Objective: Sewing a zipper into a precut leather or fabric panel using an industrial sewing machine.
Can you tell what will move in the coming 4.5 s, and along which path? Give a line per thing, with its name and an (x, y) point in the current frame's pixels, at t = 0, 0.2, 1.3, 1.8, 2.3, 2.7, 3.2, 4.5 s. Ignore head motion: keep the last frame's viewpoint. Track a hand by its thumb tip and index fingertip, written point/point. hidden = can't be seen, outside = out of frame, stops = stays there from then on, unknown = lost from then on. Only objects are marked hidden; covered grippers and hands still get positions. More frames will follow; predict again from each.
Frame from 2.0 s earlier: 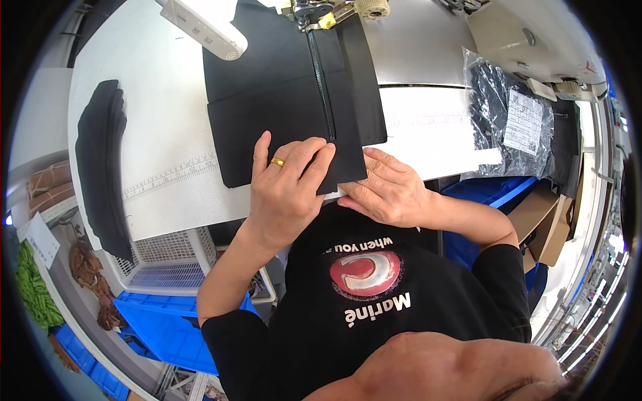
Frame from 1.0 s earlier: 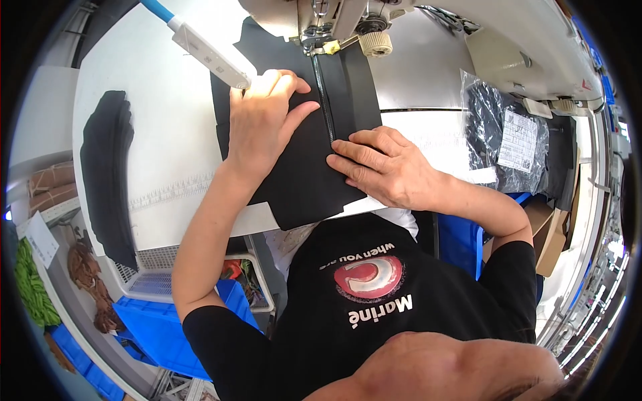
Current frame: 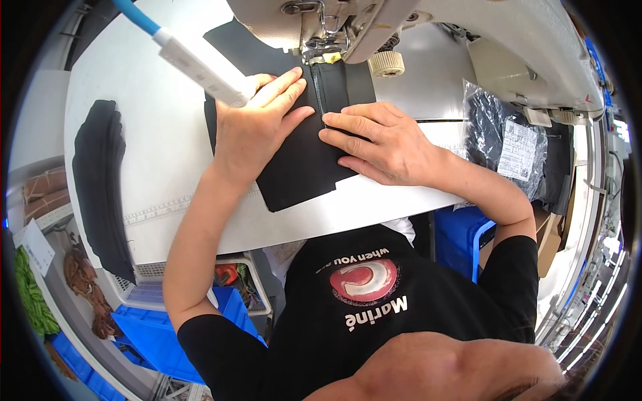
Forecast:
black fabric panel with zipper: (291, 105) (290, 99) (274, 56) (272, 56) (271, 53) (270, 52) (262, 59) (281, 80)
left hand: (301, 108)/(299, 83) (307, 106)/(305, 81) (309, 104)/(304, 78) (305, 98)/(309, 75) (309, 101)/(305, 72) (316, 106)/(308, 71) (294, 100)/(308, 77) (348, 88)/(361, 72)
right hand: (346, 161)/(330, 135) (345, 150)/(322, 123) (361, 54)/(362, 74) (332, 96)/(339, 83) (333, 92)/(321, 67) (338, 106)/(328, 80) (598, 78)/(596, 77) (602, 88)/(598, 88)

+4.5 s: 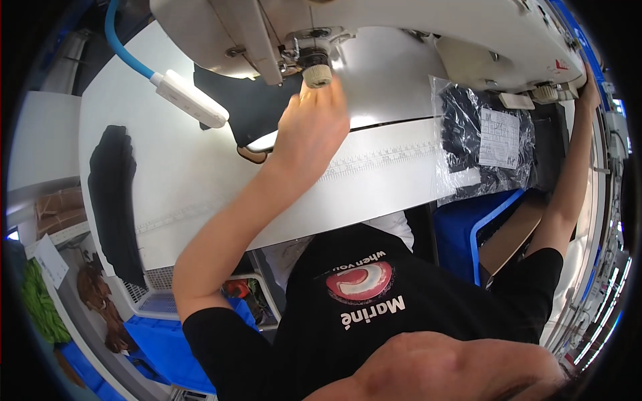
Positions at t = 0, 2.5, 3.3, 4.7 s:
black fabric panel with zipper: (263, 102) (352, 83) (341, 107) (352, 99)
left hand: (323, 102)/(332, 86) (270, 114)/(279, 100) (287, 131)/(287, 121) (281, 152)/(293, 138)

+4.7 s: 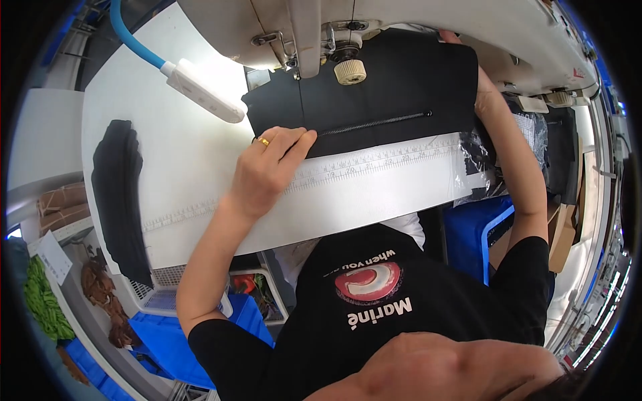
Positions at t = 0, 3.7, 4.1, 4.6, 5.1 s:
black fabric panel with zipper: (371, 95) (381, 57) (384, 57) (386, 53) (389, 49)
left hand: (297, 148)/(310, 134) (295, 106)/(297, 94) (294, 102)/(297, 93) (292, 99)/(295, 87) (291, 97)/(296, 83)
right hand: (430, 43)/(414, 42) (339, 92)/(328, 86) (335, 101)/(328, 87) (335, 91)/(328, 81) (346, 88)/(331, 74)

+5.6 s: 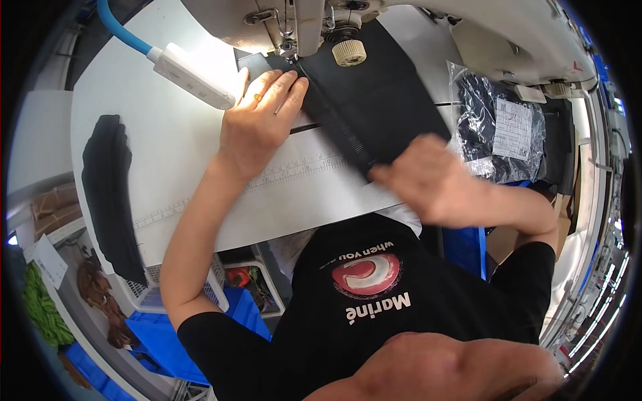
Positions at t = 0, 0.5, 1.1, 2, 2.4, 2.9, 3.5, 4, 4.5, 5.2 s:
black fabric panel with zipper: (369, 105) (355, 137) (358, 139) (356, 135) (357, 135) (354, 119) (358, 110) (357, 118) (353, 136) (357, 123)
left hand: (287, 104)/(299, 82) (290, 104)/(292, 81) (301, 105)/(300, 79) (311, 114)/(301, 80) (312, 116)/(297, 83) (317, 179)/(292, 112) (337, 165)/(321, 159) (326, 190)/(328, 173) (318, 211)/(334, 182) (306, 136)/(292, 120)
right hand: (396, 191)/(378, 171) (310, 61)/(321, 53) (308, 69)/(309, 46) (327, 103)/(327, 49) (328, 89)/(310, 67) (378, 195)/(356, 149) (394, 255)/(392, 231) (375, 212)/(368, 184) (332, 107)/(310, 84) (358, 185)/(327, 171)

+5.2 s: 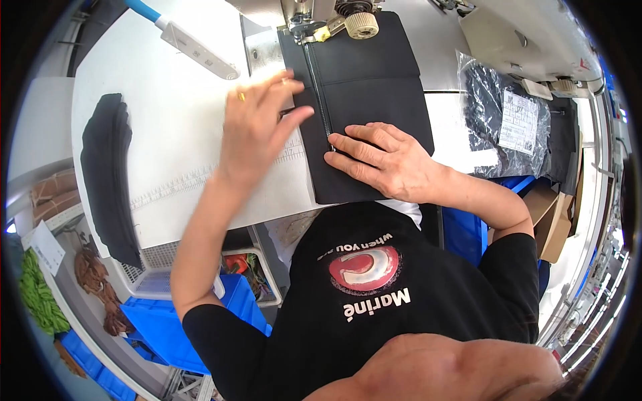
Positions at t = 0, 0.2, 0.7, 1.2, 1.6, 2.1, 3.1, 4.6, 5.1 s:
black fabric panel with zipper: (363, 105) (361, 101) (359, 95) (354, 72) (349, 59) (342, 67) (336, 58) (347, 57) (344, 65)
left hand: (311, 116)/(298, 99) (302, 101)/(291, 80) (303, 102)/(301, 78) (304, 90)/(302, 68) (300, 86)/(300, 66) (307, 96)/(309, 72) (304, 77)/(304, 57) (301, 72)/(304, 54) (282, 75)/(292, 59)
right hand: (362, 169)/(332, 152) (365, 171)/(335, 154) (364, 160)/(333, 146) (352, 134)/(327, 119) (344, 116)/(323, 97) (359, 51)/(354, 51) (332, 65)/(333, 56) unknown

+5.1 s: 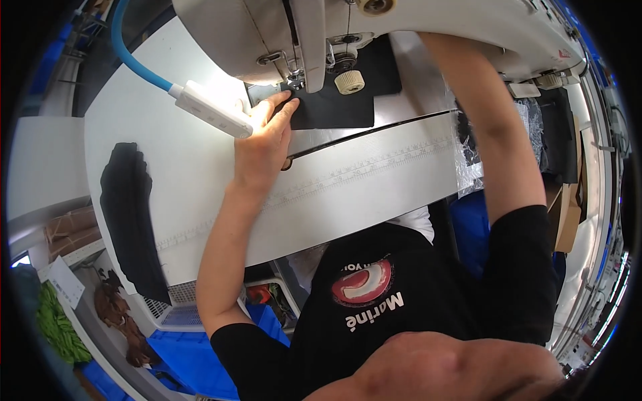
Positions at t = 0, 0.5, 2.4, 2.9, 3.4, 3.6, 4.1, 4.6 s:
black fabric panel with zipper: (341, 98) (365, 121) (375, 119) (367, 120) stops
left hand: (286, 119)/(293, 103) (326, 135)/(306, 101) (323, 138)/(303, 105) (325, 137)/(304, 104) stops
right hand: (394, 18)/(391, 10) (427, 133)/(429, 127) unknown

